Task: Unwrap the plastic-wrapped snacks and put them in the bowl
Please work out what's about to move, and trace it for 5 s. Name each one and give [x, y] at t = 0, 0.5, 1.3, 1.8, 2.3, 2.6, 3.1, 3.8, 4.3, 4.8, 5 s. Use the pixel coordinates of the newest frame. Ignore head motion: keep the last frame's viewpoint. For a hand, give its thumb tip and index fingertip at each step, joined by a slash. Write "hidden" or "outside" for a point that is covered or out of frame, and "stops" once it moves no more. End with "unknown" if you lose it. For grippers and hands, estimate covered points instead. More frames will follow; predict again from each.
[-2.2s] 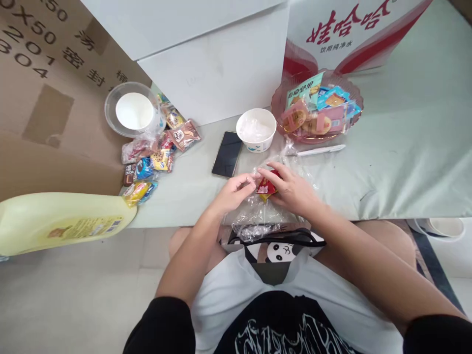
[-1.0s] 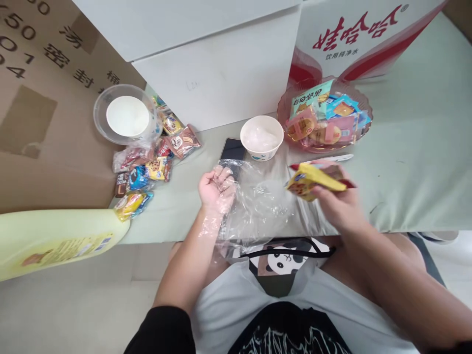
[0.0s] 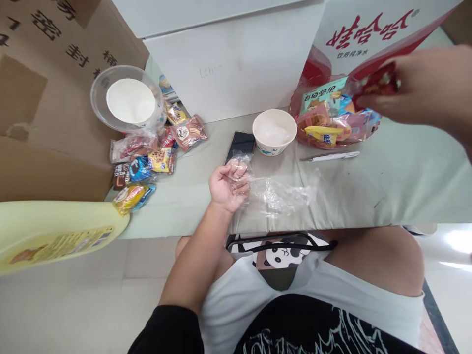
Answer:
red snack packet: [380, 83] [296, 112] stops
clear plastic wrap: [273, 195] [253, 161] [284, 199] [286, 199] [280, 206] [282, 206] [278, 202] [287, 202] [286, 234] [285, 207] [284, 194]
left hand: [234, 165]/[227, 176] [238, 164]/[232, 177] [247, 218]/[239, 216] [265, 241]/[282, 231] [239, 209]/[240, 219] [233, 212]/[236, 227] [230, 203]/[230, 207] [231, 198]/[229, 198] [214, 207]/[208, 206] unknown
right hand: [351, 86]/[385, 99] [298, 132]/[303, 118] [322, 215]/[319, 215] [314, 220]/[317, 221] [320, 214]/[323, 213] [323, 195]/[330, 188] [324, 194]/[325, 184] [333, 180]/[344, 163] [304, 240]/[300, 243] unknown

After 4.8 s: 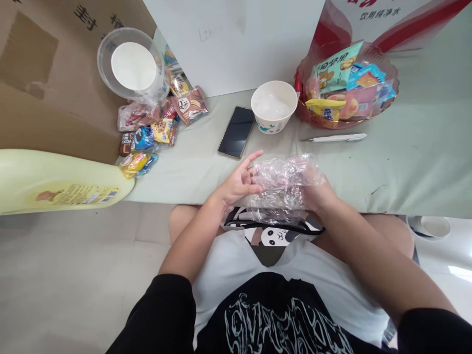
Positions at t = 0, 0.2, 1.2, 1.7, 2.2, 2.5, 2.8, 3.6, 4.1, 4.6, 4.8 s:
clear plastic wrap: [272, 182] [273, 170] [271, 170] [271, 172] [268, 159] [276, 178] [256, 104] [261, 111] [269, 107] stops
brown snack packet: [190, 104] [190, 104] [190, 104] [190, 104] [190, 104] [190, 104] [190, 104] [190, 104] [193, 97] [249, 175] [261, 198]
blue snack packet: hidden hidden hidden hidden hidden hidden hidden hidden hidden [247, 179] [258, 202]
clear plastic wrap: [190, 104] [190, 104] [190, 104] [190, 104] [190, 104] [190, 104] [190, 104] [190, 104] [193, 97] [247, 180] [255, 228]
white utility knife: [336, 139] [336, 139] [336, 139] [336, 139] [336, 139] [336, 139] [336, 139] [336, 139] [336, 139] [336, 139] [323, 148]

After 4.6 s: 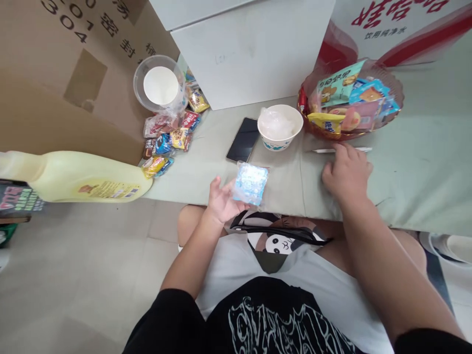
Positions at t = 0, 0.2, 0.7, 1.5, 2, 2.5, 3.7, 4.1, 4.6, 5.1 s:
brown snack packet: [251, 181] [260, 201] [270, 168] [277, 163] [267, 152] [268, 152] [269, 174] [271, 177] [263, 167] [262, 163]
blue snack packet: [250, 184] [255, 205] [268, 169] [277, 165] [269, 159] [268, 161] [266, 179] [269, 186] [258, 168] [259, 167]
clear plastic wrap: [250, 185] [252, 228] [276, 174] [277, 167] [273, 162] [271, 160] [265, 172] [265, 178] [269, 162] [283, 162]
white utility knife: [341, 149] [327, 158] [300, 179] [298, 169] [292, 176] [289, 174] [342, 156] stops
left hand: [224, 176]/[247, 179] [245, 230]/[267, 190] [269, 162]/[267, 149] [275, 174]/[270, 156] [261, 164]/[267, 159] [270, 171]/[265, 156] [247, 158]/[249, 170] [259, 166]/[254, 169] [229, 163]/[227, 151] [244, 166]/[244, 170]
right hand: [329, 164]/[329, 147] [329, 162]/[324, 158] [279, 195]/[284, 176] [279, 174]/[289, 168] [288, 169]/[291, 165] [287, 166]/[287, 169] [290, 184]/[285, 165] [286, 182]/[275, 167] [332, 166]/[327, 159] [301, 175]/[299, 178]

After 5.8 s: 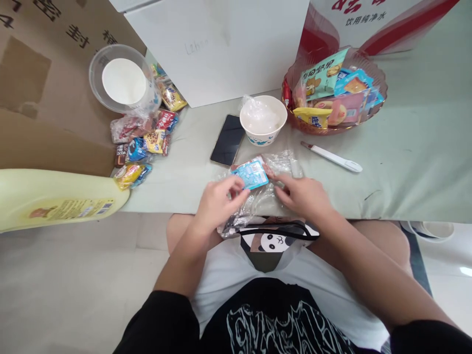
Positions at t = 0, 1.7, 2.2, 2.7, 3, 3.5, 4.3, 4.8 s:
brown snack packet: [255, 168] [272, 167] [300, 124] [351, 42] outside [314, 85] stops
blue snack packet: [250, 175] [269, 207] [277, 166] [289, 112] [298, 71] stops
clear plastic wrap: [264, 192] [244, 189] [256, 191] [261, 185] [225, 164] [243, 171] [268, 164] [265, 161]
left hand: [248, 194]/[247, 191] [236, 156]/[233, 166] [228, 157]/[223, 166] [229, 158]/[224, 165] [228, 155]/[223, 165] [234, 160]/[230, 172] [212, 150]/[218, 162] [207, 159]/[206, 162]
right hand: [278, 188]/[275, 180] [277, 173]/[271, 155] unknown

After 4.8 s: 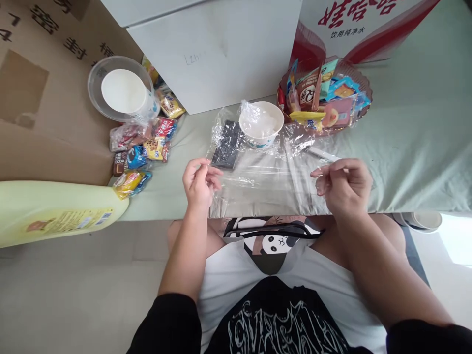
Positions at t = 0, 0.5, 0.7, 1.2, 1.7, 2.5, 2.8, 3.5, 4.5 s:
clear plastic wrap: [267, 162] [266, 173] [265, 174] [292, 210] [265, 181] [269, 185] [264, 172] [264, 182] [257, 107]
left hand: [210, 163]/[210, 166] [222, 171]/[219, 166] [221, 179]/[213, 182] [238, 171]/[227, 178] [232, 149]/[245, 159] [245, 168]/[250, 177] [258, 177]/[255, 163] [246, 172]/[248, 176] [252, 117]/[256, 118]
right hand: [330, 163]/[328, 169] [315, 165]/[312, 165] [319, 171]/[320, 175] [320, 160]/[306, 161] [267, 186]/[274, 192] [288, 166]/[284, 151] [277, 172]/[278, 154] [279, 174]/[276, 180] [305, 157]/[296, 160]

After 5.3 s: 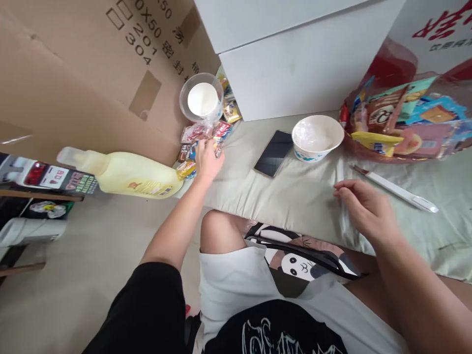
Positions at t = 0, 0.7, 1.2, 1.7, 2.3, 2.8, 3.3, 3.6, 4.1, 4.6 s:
white utility knife: [397, 190] [397, 190] [375, 179] [337, 191] [403, 189] stops
yellow and brown snack bundle: [212, 148] [239, 164] [292, 169] [297, 183] [294, 177] [299, 188] [301, 186] [301, 188] [300, 189] [309, 194]
clear plastic wrap: [212, 148] [241, 165] [293, 170] [300, 183] [295, 177] [294, 184] [302, 183] [304, 187] [296, 213] [283, 197]
left hand: [224, 152]/[222, 145] [231, 159]/[237, 157] [295, 182]/[290, 161] [296, 191]/[294, 167] [290, 179]/[286, 182] [279, 169]/[276, 174] [257, 171]/[255, 160] [285, 189]/[285, 188] [286, 198]/[287, 190] [281, 175]/[276, 180]
right hand: [338, 189]/[331, 189] [338, 190]/[333, 188] [379, 185]/[377, 176] [343, 195]/[331, 189] [334, 195]/[325, 188] [310, 202]/[312, 181] [364, 192]/[363, 184] [333, 199]/[326, 196] [316, 204]/[305, 198] [309, 206]/[305, 183]

